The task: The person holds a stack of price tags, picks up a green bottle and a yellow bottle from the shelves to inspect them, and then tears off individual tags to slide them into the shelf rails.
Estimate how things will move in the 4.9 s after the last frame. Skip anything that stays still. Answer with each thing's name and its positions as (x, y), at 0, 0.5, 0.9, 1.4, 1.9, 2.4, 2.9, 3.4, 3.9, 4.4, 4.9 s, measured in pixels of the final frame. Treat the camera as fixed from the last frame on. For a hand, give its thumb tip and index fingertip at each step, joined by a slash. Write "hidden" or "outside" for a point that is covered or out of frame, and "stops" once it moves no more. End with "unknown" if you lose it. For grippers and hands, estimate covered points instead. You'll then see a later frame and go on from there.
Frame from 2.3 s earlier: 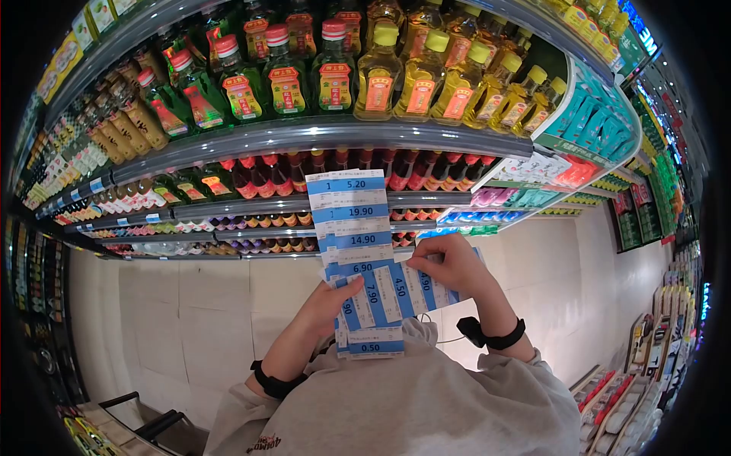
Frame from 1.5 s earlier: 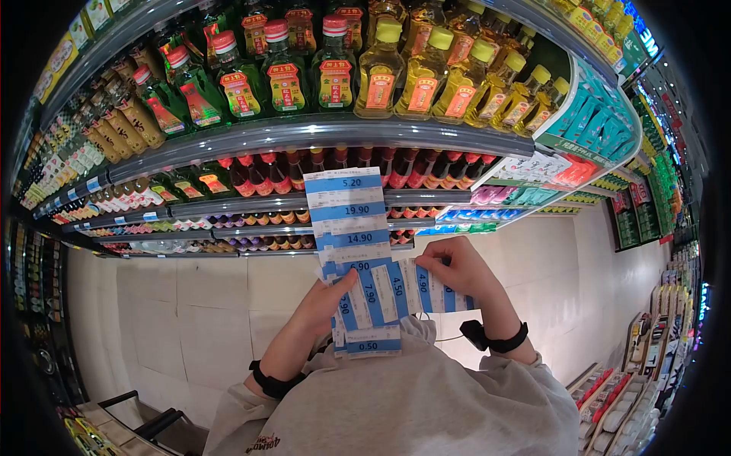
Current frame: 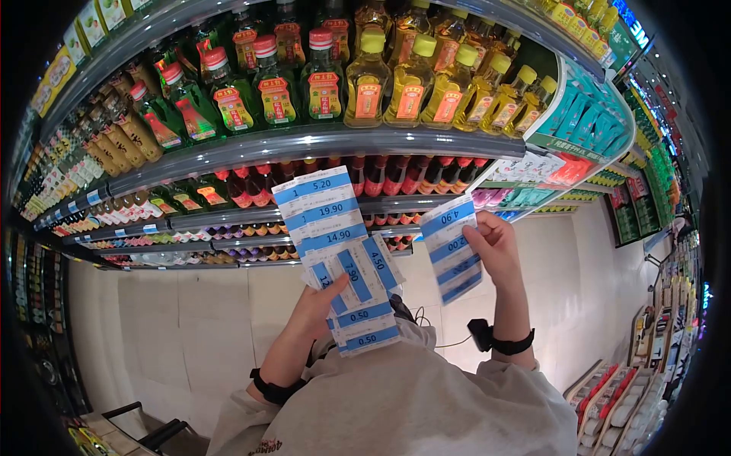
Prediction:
stack of blue and white price tags: (338, 253) (316, 247) (328, 245) (316, 237) (326, 237) (343, 244) (331, 232) (330, 234) (340, 237) (341, 244) (329, 242)
price tag strip (6.90, 2.00, 2.00): (456, 264) (363, 232) (371, 256) (346, 259) (348, 266) (351, 261) (343, 255) (343, 256) (347, 259) (339, 264) (336, 260)
4.90 price tag: (448, 217) (418, 220) (427, 259) (387, 295) (374, 307) (361, 276) (351, 304) (350, 292) (343, 292) (346, 308) (349, 281)
4.50 price tag: (379, 262) (377, 268) (383, 291) hidden hidden hidden hidden hidden hidden hidden hidden
left hand: (346, 277)/(349, 263) (334, 265)/(342, 252) (339, 275)/(341, 258) (329, 259)/(332, 250) (334, 258)/(335, 246) (348, 269)/(353, 255) (336, 261)/(338, 245) (336, 262)/(340, 244) (345, 264)/(348, 246) (348, 273)/(353, 254) (334, 267)/(339, 251)
right hand: (463, 236)/(461, 229) (403, 244)/(421, 225) (432, 249)/(431, 218) (400, 295)/(394, 269) (388, 305)/(366, 272) (379, 283)/(372, 264) (366, 309)/(345, 283) (373, 293)/(350, 286) (356, 302)/(353, 289) (348, 298)/(353, 288) (357, 274)/(361, 266)

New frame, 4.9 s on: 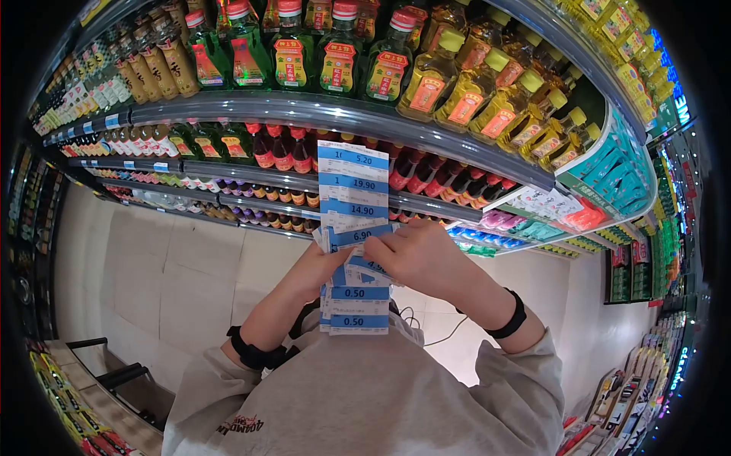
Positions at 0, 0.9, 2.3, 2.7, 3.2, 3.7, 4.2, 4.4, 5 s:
stack of blue and white price tags: (354, 222) (383, 191) (377, 230) (353, 215) (353, 221) (350, 206) (344, 198) (346, 200) (343, 205)
price tag strip (6.90, 2.00, 2.00): (359, 242) hidden (397, 287) (383, 276) (377, 277) (377, 268) (371, 265) stops
4.90 price tag: (370, 267) hidden (436, 316) (421, 298) (416, 295) (418, 286) (420, 286) stops
left hand: (354, 249)/(361, 233) (396, 241)/(395, 232) (368, 264)/(371, 252) (356, 251)/(357, 238) (353, 248)/(355, 242) (350, 236)/(353, 229) (343, 233)/(346, 222) (345, 235)/(349, 224) (346, 239)/(350, 230)
right hand: (379, 261)/(386, 254) (380, 296)/(381, 282) (433, 286)/(438, 275) (427, 271)/(431, 275) (421, 269)/(424, 269) (428, 255)/(427, 256) (422, 257)/(418, 258) (421, 255)/(419, 256) (428, 251)/(424, 258)

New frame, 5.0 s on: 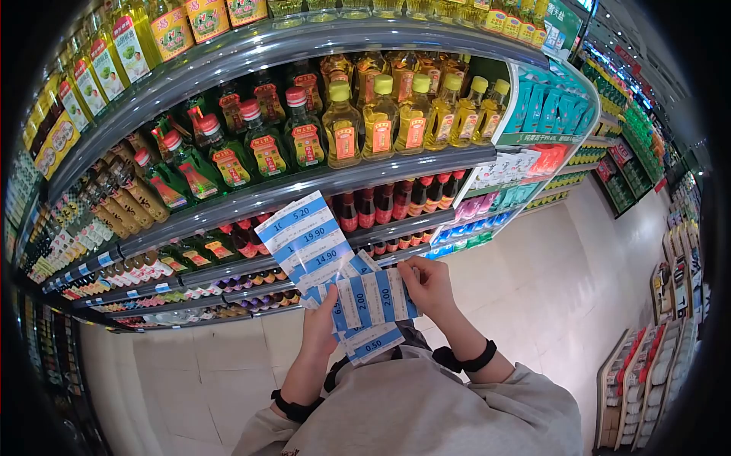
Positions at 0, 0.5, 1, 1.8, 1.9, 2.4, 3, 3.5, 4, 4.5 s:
stack of blue and white price tags: (320, 262) (315, 259) (306, 255) (260, 281) (255, 286) (249, 304) (254, 303) (251, 309) (252, 317) (256, 311)
price tag strip (6.90, 2.00, 2.00): (362, 300) (361, 294) (355, 287) (295, 288) (287, 295) (284, 309) (289, 308) (287, 313) (292, 317) (293, 316)
4.90 price tag: (409, 294) (405, 285) (401, 272) (465, 191) (474, 135) (423, 11) (404, 13) (403, 19) (400, 30) (402, 37)
left hand: (333, 287)/(335, 279) (329, 284)/(333, 276) (322, 279)/(327, 272) (266, 289)/(271, 281) (260, 296)/(265, 289) (256, 312)/(257, 305) (261, 312)/(262, 306) (260, 319)/(262, 312) stops
right hand: (401, 267)/(402, 274) (401, 257)/(401, 263) (406, 254)/(406, 258) (473, 185)/(480, 178) (494, 134)/(500, 128) (444, 9)/(448, 3) (432, 2)/(433, 2) (432, 9)/(433, 11) (427, 15)/(421, 12) (430, 20)/(423, 18)

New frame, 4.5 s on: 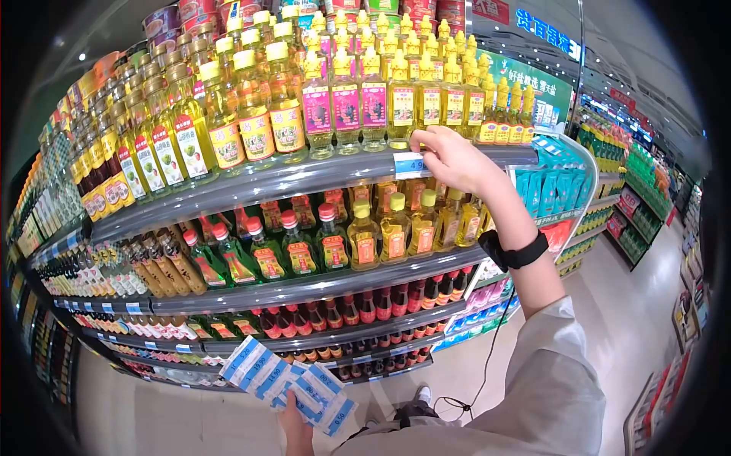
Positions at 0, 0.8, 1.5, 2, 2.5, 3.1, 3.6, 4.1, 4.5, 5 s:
stack of blue and white price tags: (281, 383) (307, 365) (355, 361) (374, 364) (394, 367) (397, 356) (428, 313) (451, 313) (456, 309) (436, 313)
price tag strip (6.90, 2.00, 2.00): (314, 391) (339, 379) (387, 368) (405, 368) (421, 368) (425, 357) (468, 329) (481, 331) (487, 331) (474, 322)
4.50 price tag: hidden hidden hidden hidden hidden hidden (457, 299) (475, 304) (482, 305) (474, 299)
small yellow oil bottle: (527, 120) (527, 120) (560, 117) (566, 127) (564, 125) (538, 115) (520, 118) (526, 113) hidden hidden
left hand: (287, 392)/(287, 387) (316, 374)/(321, 370) (368, 367)/(367, 363) unknown
right hand: (431, 154)/(426, 150) (557, 123)/(558, 117) (574, 100)/(567, 92) (579, 106)/(569, 96) (578, 105)/(569, 98) (536, 90)/(542, 84) (523, 94)/(516, 86) (548, 132)/(545, 118) (497, 315)/(487, 295) (495, 308)/(488, 289)

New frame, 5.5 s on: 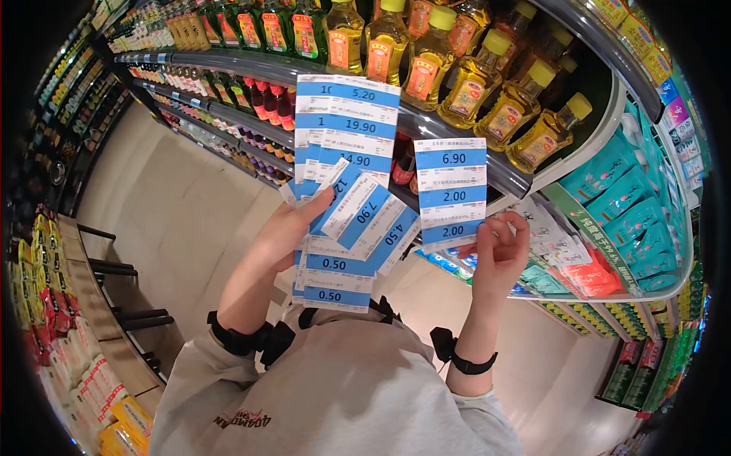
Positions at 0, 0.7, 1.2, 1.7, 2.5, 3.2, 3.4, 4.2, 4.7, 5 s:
stack of blue and white price tags: (343, 177) (354, 194) (356, 196) (333, 167) (347, 166) (372, 201) (371, 193) (368, 186) (381, 188) (388, 190)
price tag strip (6.90, 2.00, 2.00): (452, 194) (432, 214) (442, 169) (438, 203) (382, 218) (385, 247) (390, 275) (380, 216) (390, 217) (396, 220)
price tag strip (7.90, 12.90): (354, 205) (372, 237) (383, 258) (372, 222) (418, 228) (462, 234) (414, 240) (403, 248) (403, 256) (406, 258)
4.50 price tag: (394, 235) (404, 257) (402, 211) (379, 174) (387, 167) (491, 184) (439, 201) (442, 226) (435, 241) (433, 239)
left hand: (327, 189)/(340, 189) (347, 203)/(359, 207) (367, 242)/(373, 226) (349, 208)/(354, 200) (359, 206)/(360, 196) (376, 229)/(380, 215) (385, 234)/(385, 214) (384, 235)/(378, 214) (393, 239)/(389, 217) (400, 241)/(396, 222)
right hand: (483, 226)/(499, 212) (463, 204)/(459, 197) (487, 185)/(488, 183) (453, 235)/(456, 235) (408, 252)/(419, 251) (507, 205)/(509, 202) (459, 218)/(464, 206) (435, 238)/(458, 216) (428, 232)/(434, 231) (429, 227)/(435, 234)

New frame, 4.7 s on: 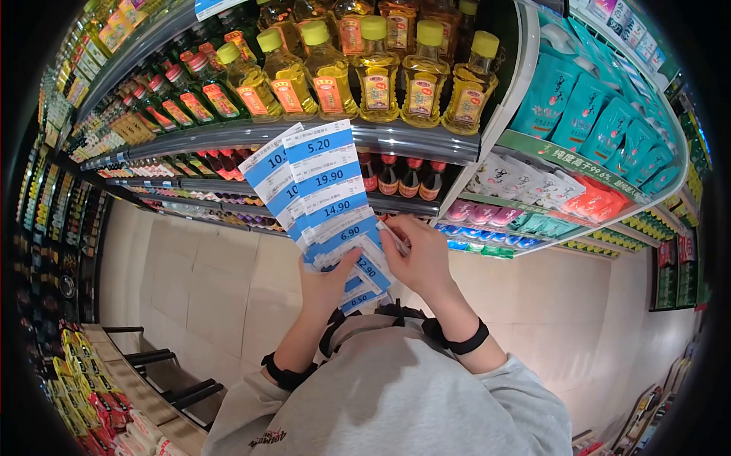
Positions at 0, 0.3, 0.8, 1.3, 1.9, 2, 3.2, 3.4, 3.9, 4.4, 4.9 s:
stack of blue and white price tags: (328, 211) (335, 210) (336, 211) (350, 227) (331, 221) (327, 220) (328, 213) (321, 213) (293, 221) (278, 235) (273, 248)
price tag strip (6.90, 2.00, 2.00): (346, 234) (353, 234) (354, 236) (353, 250) (341, 238) (337, 235) (364, 283) (360, 277) (337, 270) (325, 277) (319, 285)
price tag strip (7.90, 12.90): (371, 264) (376, 265) (380, 266) (373, 284) (363, 269) (360, 266) (362, 248) (354, 240) (325, 230) (308, 235) (299, 247)
4.50 price tag: (395, 239) (396, 237) (395, 238) (412, 277) (398, 261) (395, 256) (411, 230) (395, 220) (503, 153) outside outside
left hand: (357, 252)/(346, 234) (363, 252)/(354, 235) (363, 254)/(351, 235) (357, 266)/(354, 246) (346, 251)/(338, 238) (341, 249)/(334, 236) (344, 241)/(332, 226) (338, 241)/(329, 227) (307, 238)/(302, 231) (294, 254)/(283, 240) (288, 266)/(277, 253)
right hand: (385, 234)/(392, 230) (387, 229)/(396, 233) (385, 233)/(395, 233) (398, 258)/(396, 259) (398, 238)/(401, 244) (400, 239)/(403, 246) (424, 225)/(419, 234) (407, 228)/(405, 239) (511, 168)/(502, 177) outside outside

